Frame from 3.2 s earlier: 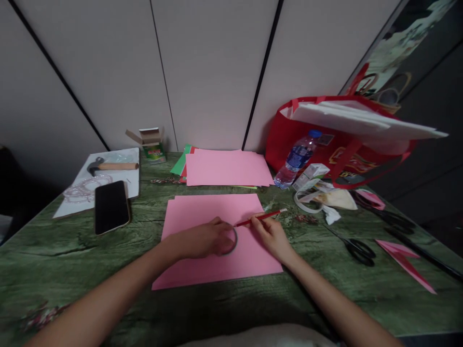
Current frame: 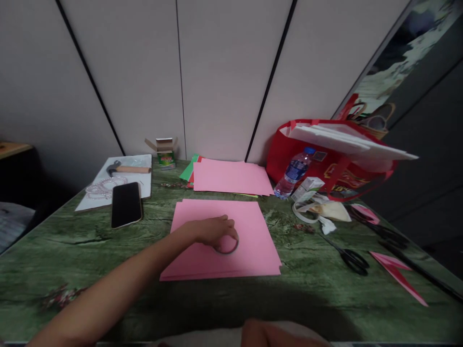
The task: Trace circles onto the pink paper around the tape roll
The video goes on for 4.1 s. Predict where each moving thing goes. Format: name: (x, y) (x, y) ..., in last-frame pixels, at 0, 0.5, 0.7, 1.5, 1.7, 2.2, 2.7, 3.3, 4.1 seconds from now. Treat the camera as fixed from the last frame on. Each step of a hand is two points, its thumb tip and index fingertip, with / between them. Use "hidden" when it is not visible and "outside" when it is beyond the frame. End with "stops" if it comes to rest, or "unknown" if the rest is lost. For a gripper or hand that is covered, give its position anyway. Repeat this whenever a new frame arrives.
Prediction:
thin white tape roll: (226, 240) (227, 241) (224, 239) (225, 241) (225, 240) (226, 238) (199, 241) (192, 241) (192, 240)
red pencil: hidden (264, 184) (221, 197) (210, 207) (220, 202) (239, 197) stops
left hand: (219, 244)/(235, 245) (226, 240)/(231, 245) (220, 257)/(234, 245) (232, 261)/(239, 248) (230, 262)/(236, 248) (212, 250)/(219, 251) (177, 252)/(191, 253) (175, 255)/(176, 220) (181, 256)/(180, 221)

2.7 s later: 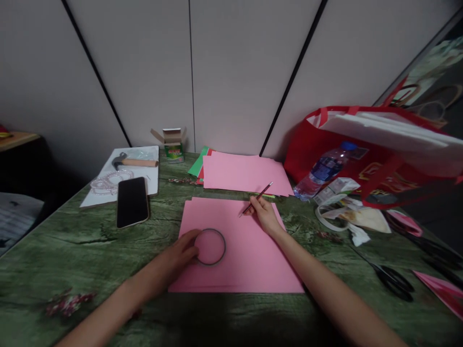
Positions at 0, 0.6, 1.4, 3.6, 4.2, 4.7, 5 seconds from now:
red pencil: (256, 199) (255, 200) (254, 201) (233, 210) (245, 230) (248, 270) (238, 288)
left hand: (186, 259)/(201, 260) (183, 260)/(185, 223) (189, 263)/(189, 224) (192, 257)/(214, 263) (193, 255)/(209, 265) (196, 258)/(213, 261) (195, 257)/(213, 260)
right hand: (251, 197)/(253, 208) (249, 200)/(252, 210) (248, 200)/(251, 210) (224, 212)/(223, 216) (233, 231)/(229, 237) (231, 273)/(225, 271) (222, 289)/(211, 284)

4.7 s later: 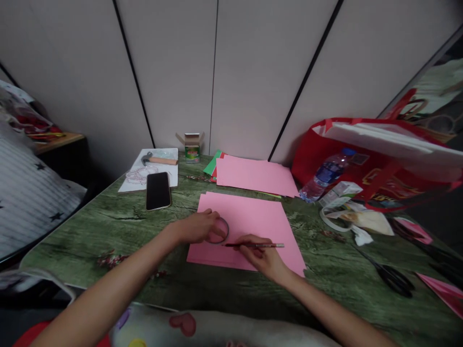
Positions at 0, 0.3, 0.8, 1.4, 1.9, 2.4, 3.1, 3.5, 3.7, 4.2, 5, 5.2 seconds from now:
thin white tape roll: (216, 230) (217, 230) (217, 230) (217, 231) (217, 231) (216, 231) (215, 231) (215, 231) (214, 231) (215, 231) (216, 228) (217, 208)
red pencil: (254, 245) (245, 255) (258, 245) (238, 269) (227, 270) (261, 242) (191, 213) (190, 210) (188, 214) (231, 182) (274, 204) (274, 204)
left hand: (210, 235)/(224, 240) (209, 235)/(224, 239) (211, 237)/(225, 238) (210, 237)/(224, 234) (212, 236)/(226, 237) (218, 232)/(228, 237) (219, 251)/(231, 238) (217, 255)/(230, 236) (216, 254)/(230, 238) (212, 232)/(224, 228) (208, 243)/(227, 220) (213, 224)/(226, 196)
right hand: (240, 246)/(234, 245) (232, 256)/(223, 251) (246, 246)/(239, 242) (228, 268)/(216, 261) (221, 264)/(209, 253) (247, 239)/(243, 239) (191, 223)/(190, 224) (191, 221)/(190, 224) (190, 225)/(192, 226) (227, 185)/(229, 186) (272, 207)/(266, 202) (271, 202)/(268, 198)

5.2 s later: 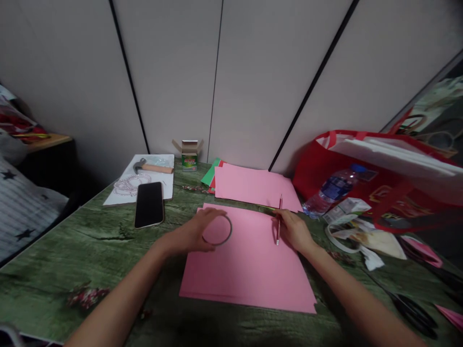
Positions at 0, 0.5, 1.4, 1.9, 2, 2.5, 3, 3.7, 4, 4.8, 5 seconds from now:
thin white tape roll: (217, 229) (205, 205) (217, 233) (220, 228) stops
red pencil: (279, 221) (287, 171) (252, 221) (272, 207) (272, 205) (238, 223) (243, 219) (215, 195) (206, 200) (206, 199) (212, 194)
pink paper sheet: (245, 253) (263, 196) (256, 189) stops
left hand: (213, 248)/(228, 215) (209, 218)/(201, 183) (211, 249)/(221, 219) (216, 243)/(223, 218) (215, 240)/(223, 223) (219, 252)/(225, 247) (229, 243)/(232, 234) (227, 242)/(235, 227) (226, 243)/(236, 228) stops
right hand: (275, 218)/(272, 214) (286, 169)/(283, 167) (244, 220)/(240, 218) (269, 207)/(266, 208) (266, 204)/(264, 205) (229, 223)/(226, 221) (233, 214)/(231, 211) (209, 199)/(208, 207) (202, 206)/(203, 215) (202, 203)/(205, 210) (206, 199)/(209, 206)

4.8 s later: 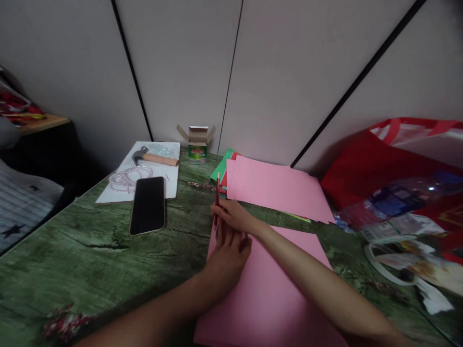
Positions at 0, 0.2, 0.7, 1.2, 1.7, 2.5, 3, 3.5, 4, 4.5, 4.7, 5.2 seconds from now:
thin white tape roll: (231, 236) (232, 236) (231, 236) (231, 236) (234, 238) (233, 239) (234, 240) (234, 239) (234, 238) (234, 238) (234, 236) (213, 200)
red pencil: (216, 201) (224, 196) (246, 196) (265, 206) (278, 221) (286, 269) (229, 285) (224, 284) (261, 304) (279, 276) (309, 273) (337, 282)
left hand: (236, 256)/(250, 239) (235, 257)/(250, 241) (233, 257)/(250, 240) (243, 251)/(248, 241) (224, 240)/(245, 236) (223, 247)/(239, 241) (227, 242)/(240, 237) (225, 242)/(241, 238) (227, 241)/(241, 240) (228, 244)/(245, 238) (227, 261)/(232, 248) (213, 210)/(208, 212)
right hand: (211, 208)/(214, 216) (217, 203)/(219, 211) (236, 199)/(235, 209) (255, 209)/(254, 219) (267, 221)/(258, 222) (269, 264)/(259, 262) (225, 280)/(218, 261) (229, 278)/(218, 262) (256, 298)/(241, 279) (273, 272)/(258, 259) (306, 272)/(286, 258) (319, 286)/(312, 264)

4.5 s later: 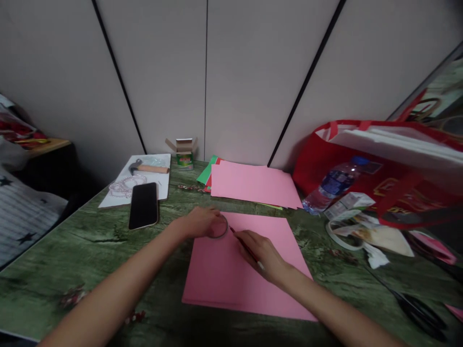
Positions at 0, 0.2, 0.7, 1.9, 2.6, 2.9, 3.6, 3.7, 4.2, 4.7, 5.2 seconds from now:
thin white tape roll: (216, 226) (215, 225) (195, 195) (247, 227) stops
red pencil: (247, 248) (270, 243) (295, 250) (295, 224) (255, 199) (248, 197) (234, 200) (229, 203) (227, 207) (242, 193) (250, 194)
left hand: (210, 231)/(224, 225) (210, 245)/(214, 234) (195, 202)/(192, 206) (247, 244)/(250, 239) (249, 248)/(252, 240) (250, 248)/(252, 240) (249, 248)/(251, 239) (251, 250)/(252, 240) (253, 255)/(252, 246) (252, 249)/(250, 241) (246, 235)/(250, 233)
right hand: (242, 245)/(231, 237) (268, 243)/(253, 234) (283, 256)/(277, 239) (285, 222)/(278, 214) (248, 197)/(243, 201) (238, 200)/(238, 206) (229, 207)/(229, 211) (226, 211)/(225, 214) (224, 213)/(224, 216) (235, 201)/(238, 204) (242, 198)/(245, 203)

